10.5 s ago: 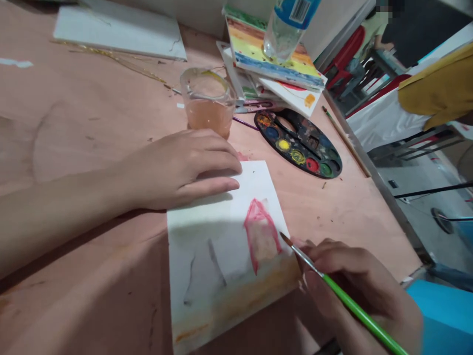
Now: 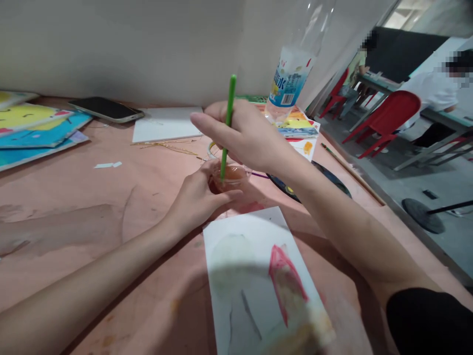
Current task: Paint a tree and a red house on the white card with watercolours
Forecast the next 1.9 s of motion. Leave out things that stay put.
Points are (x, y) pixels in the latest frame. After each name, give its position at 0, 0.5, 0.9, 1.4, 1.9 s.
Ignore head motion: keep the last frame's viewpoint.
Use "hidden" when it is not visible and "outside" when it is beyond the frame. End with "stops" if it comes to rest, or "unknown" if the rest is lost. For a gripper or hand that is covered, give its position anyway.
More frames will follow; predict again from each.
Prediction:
green-handled paintbrush: (228, 130) (247, 132) (261, 109) (288, 62) (312, 60)

